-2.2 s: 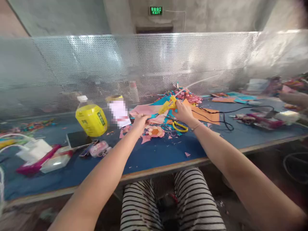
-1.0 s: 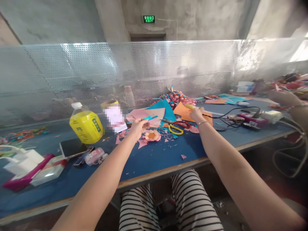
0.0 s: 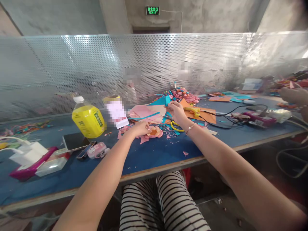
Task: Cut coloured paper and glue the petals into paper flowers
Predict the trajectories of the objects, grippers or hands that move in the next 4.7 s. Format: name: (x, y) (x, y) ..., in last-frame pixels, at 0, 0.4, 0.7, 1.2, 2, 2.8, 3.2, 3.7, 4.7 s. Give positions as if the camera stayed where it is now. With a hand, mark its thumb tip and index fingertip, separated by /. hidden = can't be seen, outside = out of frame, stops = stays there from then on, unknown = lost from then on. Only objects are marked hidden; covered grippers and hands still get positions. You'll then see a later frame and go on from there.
pink and orange paper flower: (154, 132) (154, 132) (155, 130) (155, 125) (151, 117) (154, 123) stops
short blue paper strip: (167, 102) (170, 101) (169, 102) (166, 104) (166, 107) (164, 110) (164, 109) (161, 113) hidden
left hand: (151, 132)/(149, 129) (154, 132)/(154, 127) (155, 131)/(156, 123) (152, 125)/(153, 118) (150, 116)/(146, 116) (152, 122)/(152, 115) (149, 120)/(151, 119) (150, 120)/(153, 120) (153, 120)/(151, 121)
right hand: (168, 104)/(171, 105) (170, 103)/(174, 104) (170, 104)/(174, 104) (167, 108)/(170, 107) (166, 109)/(170, 107) (167, 111)/(167, 109) (164, 111)/(163, 108) (159, 116)/(156, 116) (157, 115)/(153, 116)

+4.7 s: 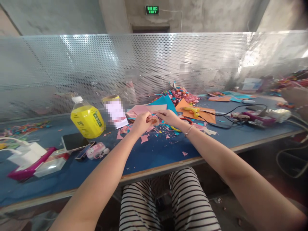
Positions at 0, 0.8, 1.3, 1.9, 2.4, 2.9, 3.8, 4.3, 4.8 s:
pink and orange paper flower: (154, 120) (155, 118) (154, 116) (151, 114) (152, 112) (151, 114) (154, 117) stops
short blue paper strip: hidden hidden hidden (155, 110) (150, 106) (143, 111) (145, 114) stops
left hand: (152, 120)/(150, 121) (152, 117)/(153, 118) (150, 116)/(152, 121) (148, 115)/(148, 119) (153, 115)/(150, 111) (148, 114)/(144, 109) (151, 116)/(147, 114) (151, 116)/(147, 110) (146, 110)/(141, 107)
right hand: (156, 114)/(153, 116) (159, 117)/(154, 113) (159, 117)/(153, 114) (157, 115)/(153, 109) (155, 114)/(156, 111) (154, 116)/(160, 115) (155, 115)/(158, 110) stops

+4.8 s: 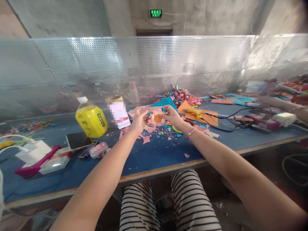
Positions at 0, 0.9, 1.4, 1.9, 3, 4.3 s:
yellow-handled scissors: (177, 129) (177, 129) (177, 129) (177, 129) hidden (177, 110)
pink and orange paper flower: (157, 118) (159, 126) stops
long blue paper strip: hidden (152, 112) (152, 112) (152, 112) (146, 118) (144, 117)
left hand: (149, 111)/(144, 108) (148, 111)/(150, 109) (188, 218)/(197, 172) (147, 116)/(148, 115) (147, 123)/(145, 124) (146, 115)/(149, 111)
right hand: (159, 115)/(162, 110) (176, 103)/(175, 101) (177, 169)/(163, 158) (179, 119)/(178, 121) unknown

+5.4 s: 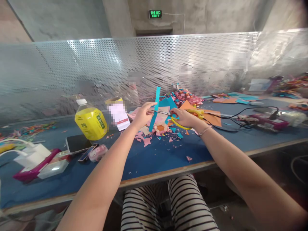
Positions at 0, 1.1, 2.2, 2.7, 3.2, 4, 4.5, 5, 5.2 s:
yellow-handled scissors: (173, 117) (172, 118) (177, 116) (184, 126) stops
long blue paper strip: (156, 108) (159, 107) (154, 104) (148, 97) (153, 105) (160, 116) (157, 112) (151, 110) (157, 111)
blue paper strip offcut: hidden hidden (153, 121) (157, 116) (147, 132) stops
left hand: (152, 114)/(158, 104) (154, 115)/(161, 105) (152, 114)/(157, 104) (149, 109)/(150, 97) (140, 120)/(141, 120) (153, 121)/(157, 119) (148, 117)/(154, 117) (147, 114)/(152, 112) (155, 116)/(155, 117)
right hand: (170, 120)/(170, 115) (168, 122)/(169, 116) (176, 119)/(177, 115) (174, 113)/(170, 110) (204, 105)/(202, 107) (189, 109)/(182, 107) unknown

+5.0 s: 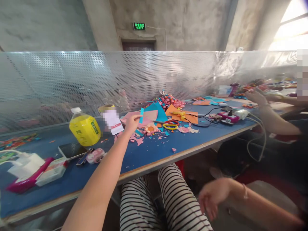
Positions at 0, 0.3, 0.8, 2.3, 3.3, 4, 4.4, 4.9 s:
yellow hot glue gun: (180, 114) (180, 114) (180, 114) hidden (161, 110) stops
long blue paper strip: (141, 115) (146, 116) (147, 116) (143, 115) (148, 118) (147, 117) stops
left hand: (138, 119)/(142, 116) (145, 120)/(145, 121) (148, 120)/(147, 121) (144, 117)/(143, 118) (149, 120)/(148, 122) (147, 118)/(146, 120) stops
right hand: (204, 210)/(202, 209) (156, 123)/(156, 121) (148, 118)/(151, 117) unknown

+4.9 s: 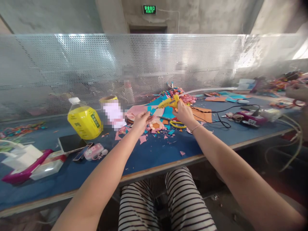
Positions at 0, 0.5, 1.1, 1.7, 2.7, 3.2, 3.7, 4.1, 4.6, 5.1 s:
yellow hot glue gun: (171, 102) (175, 102) (182, 101) (172, 99) (168, 102) (168, 101) (168, 101) (169, 101) (181, 104) (191, 110)
right hand: (174, 109)/(177, 106) (175, 110)/(179, 106) (180, 108)/(186, 104) (170, 109)/(175, 104) (170, 109)/(172, 107) (170, 109)/(173, 106) (170, 109)/(172, 106) (171, 109)/(173, 107) (179, 110)/(186, 104) (180, 112)/(178, 110)

